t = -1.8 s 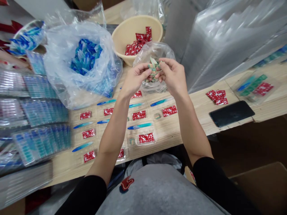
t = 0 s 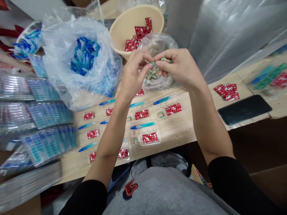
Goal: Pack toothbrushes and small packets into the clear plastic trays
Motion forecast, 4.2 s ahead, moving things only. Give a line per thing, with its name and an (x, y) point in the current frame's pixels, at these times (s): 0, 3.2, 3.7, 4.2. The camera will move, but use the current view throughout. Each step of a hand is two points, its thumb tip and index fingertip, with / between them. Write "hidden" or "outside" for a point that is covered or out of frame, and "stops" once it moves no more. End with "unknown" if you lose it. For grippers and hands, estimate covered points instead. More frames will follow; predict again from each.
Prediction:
stack of small green-and-beige packets: (154, 64) (99, 132) (100, 133) (95, 145)
left hand: (156, 63)/(152, 62) (99, 134)/(102, 134) (100, 134)/(102, 133) (208, 137)/(215, 144)

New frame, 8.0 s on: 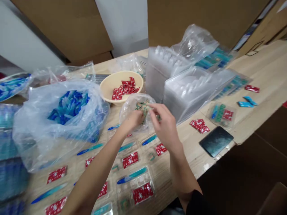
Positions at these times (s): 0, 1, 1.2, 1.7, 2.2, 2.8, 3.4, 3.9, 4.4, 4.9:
stack of small green-and-beige packets: (144, 109) (142, 111) (142, 111) (142, 110) (143, 110) (145, 107) (146, 106) (146, 110) (143, 114) (138, 111)
right hand: (150, 111)/(147, 106) (145, 111)/(140, 107) (145, 111)/(141, 108) (145, 111)/(142, 108) (146, 111)/(143, 108) (147, 111)/(144, 107) (148, 109)/(147, 106) (149, 112)/(146, 108) (147, 115)/(141, 109) (141, 118)/(137, 107)

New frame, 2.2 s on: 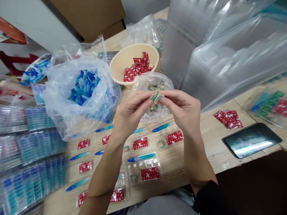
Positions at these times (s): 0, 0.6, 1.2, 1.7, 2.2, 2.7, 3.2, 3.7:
stack of small green-and-beige packets: (156, 97) (159, 93) (161, 92) (160, 96) (156, 102) (145, 100) (91, 132) (97, 141)
left hand: (153, 102)/(157, 94) (152, 98)/(158, 94) (150, 108)/(151, 108) (152, 95)/(153, 96) (152, 101)/(154, 99) (150, 103)/(148, 98) (96, 133)/(98, 130) (95, 141)/(97, 139)
right hand: (160, 99)/(156, 94) (161, 99)/(158, 93) (163, 96)/(161, 91) (164, 99)/(160, 94) (160, 104)/(153, 95) (153, 106)/(149, 92) (138, 112)/(132, 100) (144, 108)/(143, 93)

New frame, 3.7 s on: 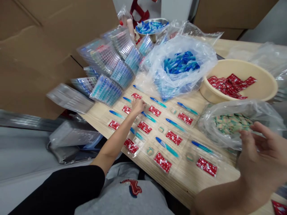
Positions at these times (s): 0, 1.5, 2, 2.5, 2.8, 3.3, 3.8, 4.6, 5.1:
stack of small green-and-beige packets: hidden hidden hidden hidden hidden hidden hidden (259, 130) (268, 131)
left hand: (145, 105)/(145, 104) (281, 75)/outside (255, 140)/(248, 136) (232, 141)/(229, 136) (231, 144)/(229, 140) (225, 139)/(230, 137) unknown
right hand: (237, 131)/(254, 120) (245, 121)/(240, 114) (218, 185)/(232, 174) (190, 209)/(190, 200) (189, 209)/(189, 200) (190, 198)/(190, 193) (191, 197)/(191, 192) (272, 137)/(265, 134) (284, 138)/(274, 133)

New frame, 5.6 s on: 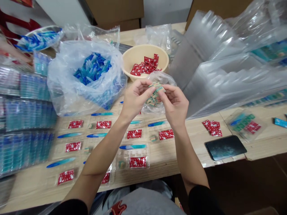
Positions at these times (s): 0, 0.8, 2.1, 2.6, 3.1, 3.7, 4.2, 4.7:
stack of small green-and-beige packets: (158, 88) (158, 96) (29, 177) (40, 183) (47, 183) stops
left hand: (155, 89)/(152, 85) (153, 94)/(156, 92) (48, 167)/(57, 160) (50, 176)/(55, 173) (46, 179)/(49, 177) (144, 105)/(148, 103) (161, 100)/(162, 98) (161, 98)/(162, 97)
right hand: (160, 92)/(161, 88) (160, 99)/(158, 91) (123, 138)/(124, 124) (123, 138)/(128, 122) (129, 139)/(131, 128) (152, 148)/(149, 142) (163, 150)/(161, 144) (170, 146)/(167, 141)

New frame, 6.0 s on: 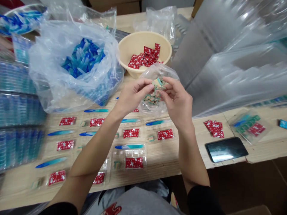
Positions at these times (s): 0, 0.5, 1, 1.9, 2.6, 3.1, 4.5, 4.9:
stack of small green-and-beige packets: (158, 84) (162, 86) (161, 86) (161, 87) (162, 86) (147, 83) (132, 152) (98, 213)
left hand: (154, 87)/(157, 89) (153, 86)/(156, 85) (152, 83)/(155, 81) (157, 91)/(159, 83) (158, 89)/(157, 85) (140, 82)/(144, 76) (126, 161)/(138, 133) unknown
right hand: (159, 92)/(159, 79) (163, 90)/(166, 86) (163, 92)/(166, 88) (163, 93)/(160, 89) (161, 91)/(166, 88) (160, 90)/(160, 89) (134, 161)/(124, 151) unknown

